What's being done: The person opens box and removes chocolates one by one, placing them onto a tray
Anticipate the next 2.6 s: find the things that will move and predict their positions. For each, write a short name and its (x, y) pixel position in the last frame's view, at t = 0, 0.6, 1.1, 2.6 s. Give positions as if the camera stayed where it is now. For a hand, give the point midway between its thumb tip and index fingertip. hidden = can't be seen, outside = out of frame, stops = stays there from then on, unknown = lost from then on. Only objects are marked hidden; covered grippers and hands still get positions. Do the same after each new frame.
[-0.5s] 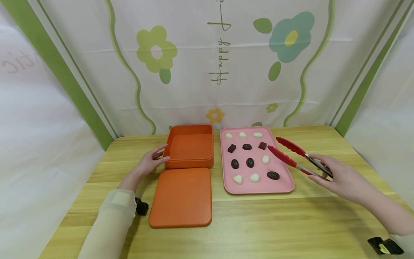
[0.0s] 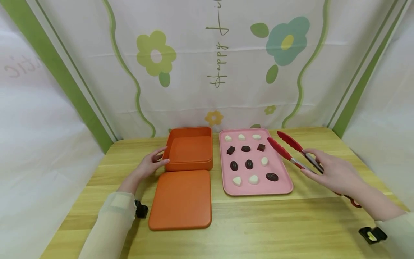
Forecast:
right hand: (304, 163) (308, 154) (307, 153) (304, 158)

